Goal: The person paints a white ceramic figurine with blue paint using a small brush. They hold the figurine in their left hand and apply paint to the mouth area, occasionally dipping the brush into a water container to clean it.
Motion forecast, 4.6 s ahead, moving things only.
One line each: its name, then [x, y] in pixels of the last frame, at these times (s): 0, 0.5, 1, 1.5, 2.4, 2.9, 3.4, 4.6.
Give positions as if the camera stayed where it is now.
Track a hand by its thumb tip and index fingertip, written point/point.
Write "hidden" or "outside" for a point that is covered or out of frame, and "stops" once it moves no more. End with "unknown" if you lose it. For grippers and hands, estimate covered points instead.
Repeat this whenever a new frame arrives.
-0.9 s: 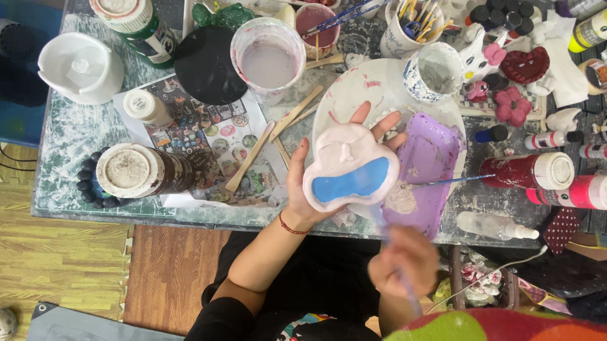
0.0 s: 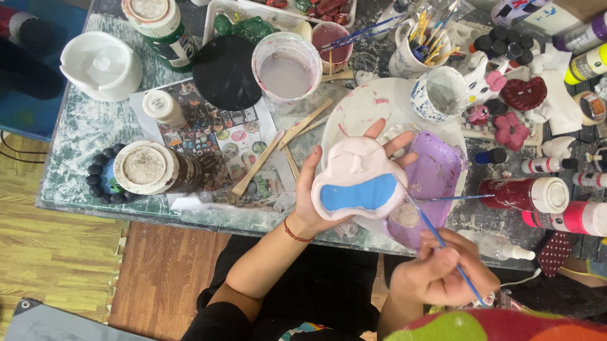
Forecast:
pale face-shaped ceramic figurine with blue mouth: [358, 179] [360, 182] [360, 182] [361, 182] [362, 182] [333, 178] [275, 216] [254, 231]
thin blue paintbrush: [441, 242] [409, 244] [406, 243] [402, 244] [423, 239] [468, 266] [381, 256] [315, 223]
left hand: [314, 140]/[385, 121] [318, 148]/[388, 123] [319, 148]/[389, 123] [322, 147]/[389, 123] [320, 144]/[392, 126] [296, 159]/[344, 138] [216, 204]/[278, 178] [199, 244]/[249, 211]
right hand: [448, 251]/[460, 249] [416, 262]/[433, 256] [416, 254]/[419, 249] [411, 254]/[413, 249] [433, 262]/[446, 254] [503, 288]/[492, 281] [384, 282]/[379, 287] [307, 221]/[299, 211]

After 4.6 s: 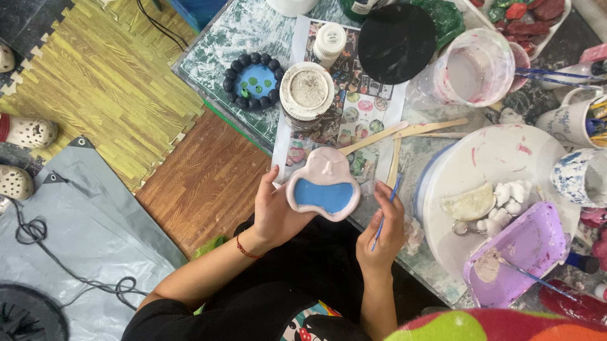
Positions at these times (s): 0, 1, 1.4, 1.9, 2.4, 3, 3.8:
pale face-shaped ceramic figurine with blue mouth: [323, 185] [353, 159] [355, 164] [365, 166] [386, 164] [382, 165] [386, 174]
thin blue paintbrush: [386, 212] [398, 221] [403, 217] [419, 255] outside outside [463, 325]
left hand: [275, 165]/[326, 164] [299, 146]/[347, 144] [304, 151]/[347, 149] [312, 147]/[358, 149] [350, 151]/[383, 147] [346, 149]/[387, 152] [345, 154]/[386, 157]
right hand: [379, 206]/[377, 193] [390, 220]/[396, 202] [390, 222]/[397, 202] [409, 269]/[413, 251] outside outside/[536, 338] outside/[464, 314]

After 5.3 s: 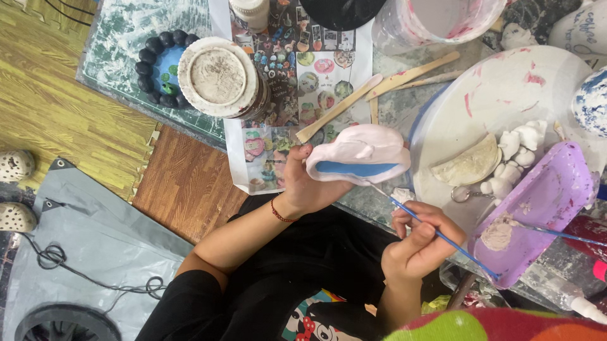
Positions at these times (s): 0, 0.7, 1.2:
left hand: [306, 145]/[361, 128] [306, 145]/[365, 127] [309, 145]/[376, 129]

